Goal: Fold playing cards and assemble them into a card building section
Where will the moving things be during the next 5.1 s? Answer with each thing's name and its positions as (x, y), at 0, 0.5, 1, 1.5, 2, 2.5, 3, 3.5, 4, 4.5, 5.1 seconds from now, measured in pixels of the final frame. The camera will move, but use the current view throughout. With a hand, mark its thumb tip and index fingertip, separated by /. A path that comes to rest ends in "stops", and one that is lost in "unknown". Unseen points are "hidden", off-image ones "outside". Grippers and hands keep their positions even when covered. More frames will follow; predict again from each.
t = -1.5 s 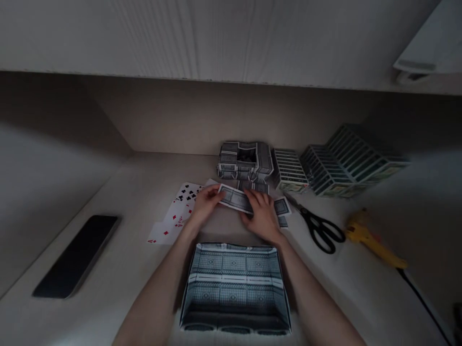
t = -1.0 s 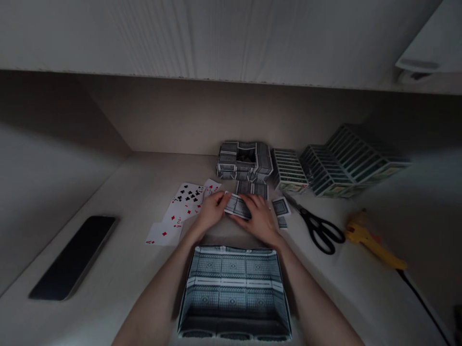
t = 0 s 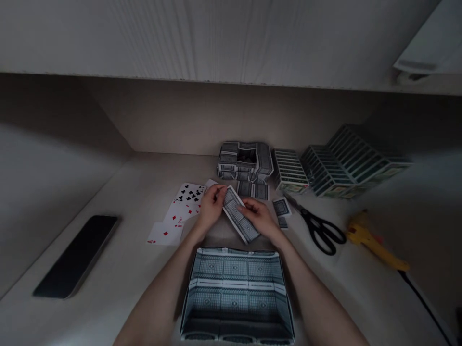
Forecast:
folded playing card strip: (239, 214) (244, 217) (244, 220) (243, 221) (243, 223) (244, 220) (246, 215) (247, 227) (249, 225) (240, 225) (243, 212)
left hand: (225, 191)/(228, 189) (237, 202)/(242, 191) (239, 202)/(241, 200) (236, 202)/(239, 204) (237, 203)/(236, 207) (238, 201)/(230, 207) (237, 199)/(230, 210) (241, 205)/(237, 214) (242, 205)/(236, 215) (240, 201)/(234, 210) (234, 193)/(232, 205)
right hand: (239, 208)/(236, 206) (243, 204)/(239, 198) (242, 205)/(246, 204) (240, 206)/(243, 202) (240, 207)/(240, 211) (243, 205)/(239, 204) (245, 201)/(245, 202) (243, 203)/(246, 207) (245, 201)/(248, 207) (244, 200)/(246, 212) (244, 200)/(243, 200)

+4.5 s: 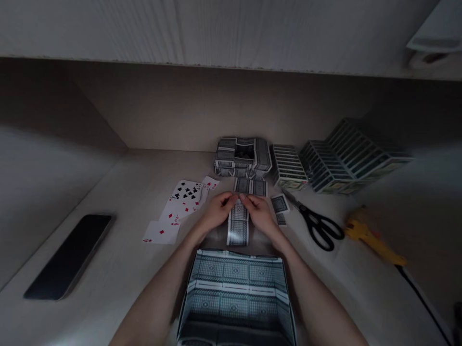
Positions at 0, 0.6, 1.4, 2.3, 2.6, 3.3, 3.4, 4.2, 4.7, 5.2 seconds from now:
folded playing card strip: (238, 222) (241, 209) (238, 205) (241, 208) (241, 207) (241, 203) (241, 202) (221, 192) (208, 182) (210, 183)
black seven playing card: (182, 190) (182, 190) (182, 190) (184, 189) (196, 192) (226, 199) (227, 199) (243, 209) (244, 191) (245, 190)
ten of clubs playing card: (191, 190) (191, 190) (191, 190) (189, 185) hidden hidden hidden (226, 209) stops
left hand: (237, 198)/(232, 207) (231, 190)/(230, 203) (229, 192)/(229, 183) (202, 194)/(196, 183) (199, 192)/(198, 184) (226, 196)/(229, 190) (230, 199)/(231, 192) (221, 191)/(220, 193) (206, 183)/(206, 183) (209, 184)/(209, 182)
right hand: (242, 197)/(244, 209) (242, 197)/(241, 197) (239, 203)/(237, 206) (241, 200)/(243, 206) (241, 200)/(244, 206) (244, 201)/(239, 201) (242, 201)/(239, 202) (242, 199)/(240, 203) (249, 194)/(249, 187) (251, 193)/(251, 186)

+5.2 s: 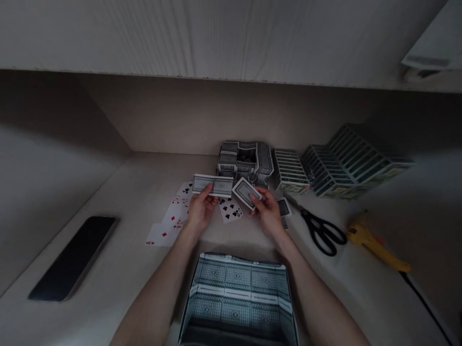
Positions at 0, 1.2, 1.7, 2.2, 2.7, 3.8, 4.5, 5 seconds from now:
folded playing card strip: (213, 186) (213, 187) (214, 188) (218, 192) (220, 202) (224, 202) stops
black seven playing card: (248, 193) (244, 202) (243, 201) (245, 205) (236, 210) (229, 205) (228, 202) (225, 201)
left hand: (212, 187)/(211, 185) (216, 189)/(215, 196) (218, 190)/(217, 196) (219, 192)/(218, 198) (210, 186)/(211, 190) unknown
right hand: (253, 197)/(253, 190) (250, 200)/(247, 196) (251, 199)/(250, 195) (248, 203)/(246, 198) (240, 215)/(236, 214) (241, 215)/(235, 210) stops

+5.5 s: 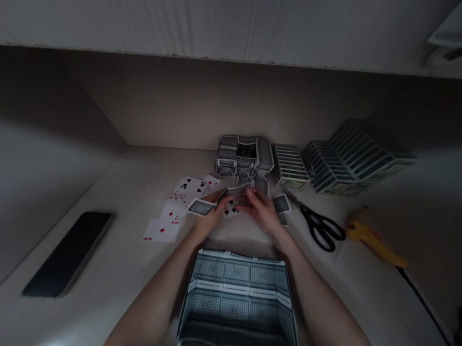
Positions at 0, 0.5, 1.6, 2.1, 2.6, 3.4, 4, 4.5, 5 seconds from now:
folded playing card strip: (221, 198) (238, 213) (241, 222) (243, 223) (235, 202) (239, 184) (237, 194) stops
black seven playing card: (221, 198) (240, 209) (241, 220) (243, 223) (235, 202) (241, 185) (238, 194) stops
left hand: (229, 200)/(233, 196) (234, 205)/(244, 192) (236, 198)/(236, 197) (235, 200)/(234, 201) (219, 189)/(215, 191) (216, 189)/(218, 182) (220, 187)/(231, 180) (221, 193)/(227, 186) (222, 191)/(227, 189)
right hand: (250, 194)/(248, 191) (252, 194)/(249, 191) (245, 199)/(243, 192) (246, 201)/(245, 200) (248, 197)/(243, 198) (255, 192)/(249, 193) (250, 196)/(247, 200) stops

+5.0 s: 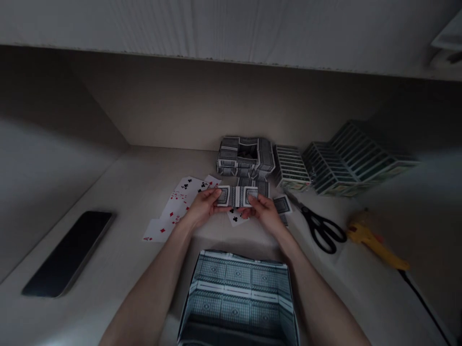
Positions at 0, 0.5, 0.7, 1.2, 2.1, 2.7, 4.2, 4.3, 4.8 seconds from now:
folded playing card strip: (237, 196) (237, 197) (238, 196) (239, 204) (242, 204) (238, 214) (230, 223) (230, 223) (229, 218)
black seven playing card: (238, 196) (237, 197) (238, 196) (239, 204) (242, 204) (238, 214) (230, 223) (230, 223) (229, 218)
left hand: (223, 192)/(228, 190) (223, 190)/(227, 190) (223, 186)/(226, 193) (230, 191)/(229, 201) (235, 195)/(232, 194) (234, 195)/(236, 195) (235, 195)/(231, 208) (235, 195)/(230, 208) (241, 208)/(238, 205)
right hand: (249, 198)/(247, 203) (249, 198)/(245, 205) (248, 199)/(243, 202) (249, 202)/(251, 202) (247, 198)/(242, 198) (244, 201)/(240, 201) (241, 201)/(246, 214) (240, 203)/(247, 215) (242, 200)/(247, 214)

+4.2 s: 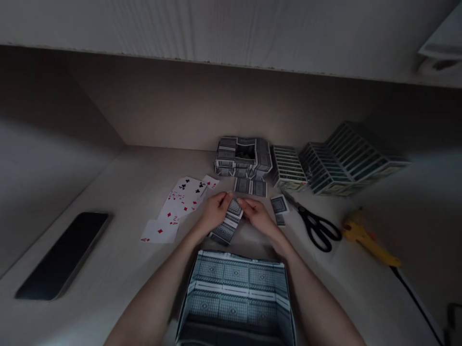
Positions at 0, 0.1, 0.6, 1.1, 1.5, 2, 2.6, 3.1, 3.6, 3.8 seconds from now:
left hand: (233, 195)/(229, 208) (233, 195)/(228, 208) (239, 208)/(235, 205) (236, 204)/(236, 206) (236, 204)/(237, 205) (236, 205)/(236, 209) (240, 211)/(239, 213) (233, 197)/(234, 202) (234, 196)/(228, 208) (231, 194)/(227, 208)
right hand: (239, 201)/(243, 214) (238, 204)/(244, 215) (239, 200)/(244, 214) (242, 198)/(243, 212) (243, 198)/(246, 210) (240, 202)/(245, 212) (237, 203)/(242, 217) (235, 204)/(236, 205) (235, 204)/(237, 215) (235, 205)/(240, 218)

